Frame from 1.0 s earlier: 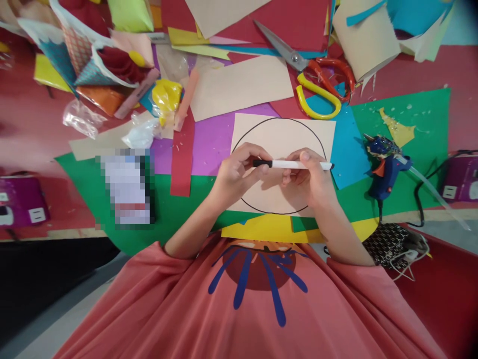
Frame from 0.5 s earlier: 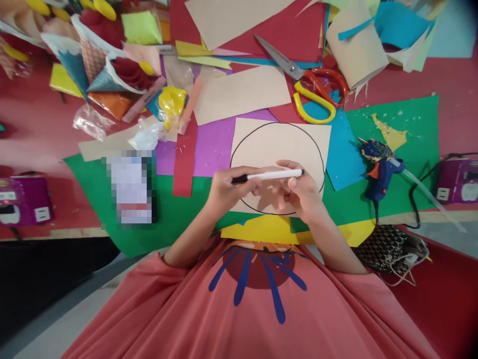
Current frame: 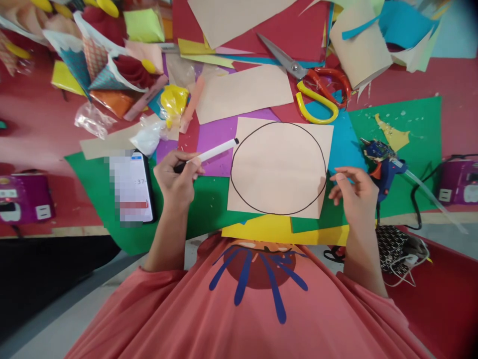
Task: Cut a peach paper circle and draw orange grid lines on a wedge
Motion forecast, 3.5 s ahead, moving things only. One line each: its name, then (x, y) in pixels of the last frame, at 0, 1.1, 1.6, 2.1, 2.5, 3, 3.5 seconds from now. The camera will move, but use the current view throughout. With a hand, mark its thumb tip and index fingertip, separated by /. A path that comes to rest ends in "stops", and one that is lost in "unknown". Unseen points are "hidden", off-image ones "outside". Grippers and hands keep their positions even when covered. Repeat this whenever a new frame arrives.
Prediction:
white marker with black cap: (207, 156) (193, 126) stops
peach paper with drawn circle: (279, 169) (288, 152) (260, 127) (223, 122) (220, 134) (245, 147) (245, 147)
red and yellow handled scissors: (306, 77) (306, 77) (306, 77) (306, 77) (302, 76) (305, 72) (366, 87)
left hand: (200, 156)/(198, 158) (242, 169)/(233, 141) (232, 153)/(227, 143) (209, 159)/(208, 153) (212, 175)/(212, 180) (229, 209)/(245, 208) (220, 178)/(228, 169)
right hand: (335, 172)/(334, 171) (324, 157)/(328, 154) (296, 116)/(302, 116) (317, 112)/(312, 96) (309, 95)/(316, 68) (310, 93)/(312, 63) (354, 87)/(349, 82)

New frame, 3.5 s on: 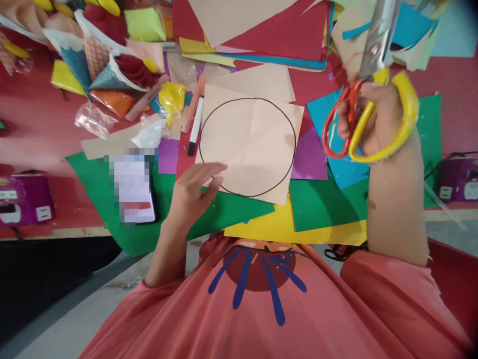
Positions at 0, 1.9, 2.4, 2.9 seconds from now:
peach paper with drawn circle: (248, 147) (251, 172) (243, 172) (240, 173)
red and yellow handled scissors: (372, 85) (329, 181) (320, 191) (315, 190)
left hand: (223, 177)/(231, 169) (234, 125)/(229, 135) (222, 122)/(222, 129) (221, 119)/(221, 126)
right hand: (357, 86)/(352, 81) (352, 180)/(326, 211) (323, 203)/(313, 204) (318, 203)/(313, 209)

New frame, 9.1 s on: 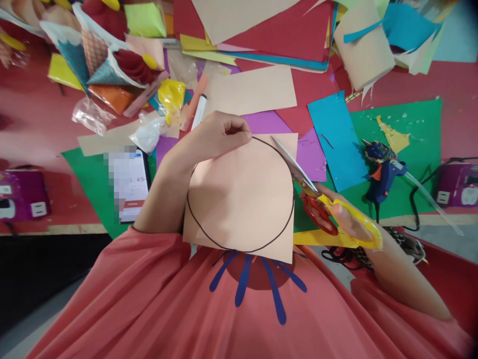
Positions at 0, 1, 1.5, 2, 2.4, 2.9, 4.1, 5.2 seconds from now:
peach paper with drawn circle: (240, 192) (254, 172) (253, 166) (243, 179) (240, 179) (237, 176) (232, 180) (238, 182)
red and yellow handled scissors: (315, 193) (323, 191) (326, 187) (322, 187) stops
left hand: (248, 139)/(243, 144) (208, 140)/(194, 123) (223, 169)/(218, 166) (215, 169)/(210, 167) (209, 170)/(205, 167) (207, 169)/(202, 167) (205, 167)/(200, 163) (211, 167)/(203, 165)
right hand: (336, 206)/(301, 199) (338, 199)/(307, 192) (359, 197)/(313, 198) (355, 192)/(310, 199) (347, 195)/(311, 202) (339, 202)/(305, 196) (334, 209)/(307, 197) (339, 202)/(305, 197)

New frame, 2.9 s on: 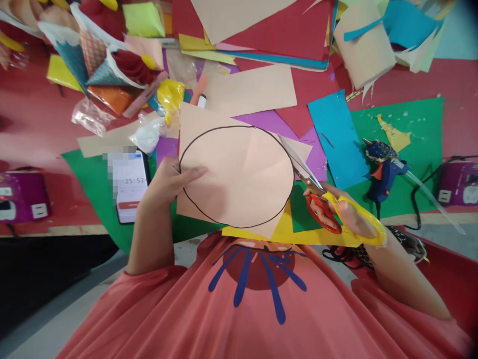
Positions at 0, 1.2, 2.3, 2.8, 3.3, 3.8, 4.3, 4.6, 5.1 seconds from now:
red and yellow handled scissors: (321, 190) (320, 191) (320, 189) (321, 191) (323, 193) (325, 194) (326, 193) (332, 170) (315, 159)
left hand: (207, 169)/(202, 167) (205, 167)/(200, 164) (211, 167)/(203, 166) (209, 166)/(203, 162) (209, 165)/(202, 162) (208, 165)/(203, 155) (207, 166)/(203, 159) (205, 165)/(200, 162) (207, 160)/(197, 164)
right hand: (340, 201)/(306, 195) (335, 208)/(307, 197) (340, 202)/(305, 196) (338, 204)/(306, 196) (337, 207)/(307, 196) (332, 208)/(309, 196) (326, 205)/(310, 195) (318, 181)/(319, 168) (317, 174)/(315, 155)

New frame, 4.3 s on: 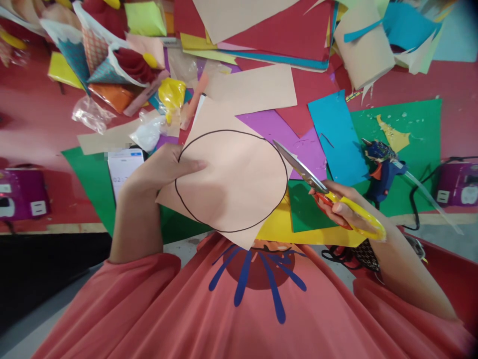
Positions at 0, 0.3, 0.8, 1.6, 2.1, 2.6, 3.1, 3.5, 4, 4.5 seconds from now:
peach paper with drawn circle: (231, 181) (230, 178) (234, 174) (265, 159) (257, 134) (250, 119) (193, 118) (196, 127) (203, 129) (211, 131)
red and yellow handled scissors: (326, 191) (331, 170) (315, 158) (333, 179) (333, 179) (333, 179) (333, 179) (315, 159) (350, 167) (303, 189)
left hand: (208, 164)/(203, 158) (205, 164)/(200, 161) (207, 159)/(197, 162) (217, 125)/(201, 109) (220, 156)/(218, 146) (235, 162)/(245, 160) (226, 167)/(228, 170) (230, 172)/(236, 174) (233, 174)/(236, 177) (241, 174)/(242, 177)
right hand: (325, 204)/(310, 194) (318, 180)/(319, 168) (316, 174)/(315, 155) (298, 141)/(302, 153) (309, 137)/(306, 153) (299, 137)/(293, 150) (322, 165)/(316, 159) (318, 180)/(317, 151) (330, 181)/(335, 155) (311, 196)/(291, 197)

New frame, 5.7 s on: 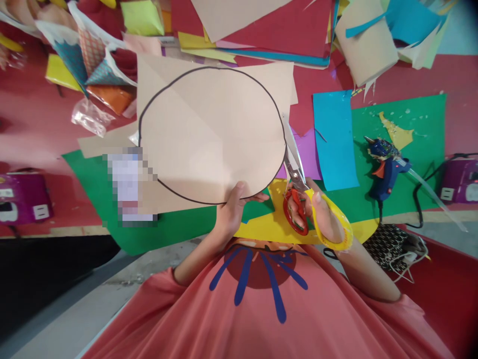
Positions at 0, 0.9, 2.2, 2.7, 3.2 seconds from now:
peach paper with drawn circle: (214, 136) (213, 138) (212, 137) (212, 143) (212, 145)
left hand: (244, 180)/(243, 177) (245, 182)/(245, 180) (239, 185)/(249, 188) (241, 195)/(252, 207) (242, 195)/(251, 208)
right hand: (311, 188)/(294, 196) (310, 190)/(294, 194) (333, 186)/(294, 208) (324, 179)/(296, 205) (321, 174)/(299, 197)

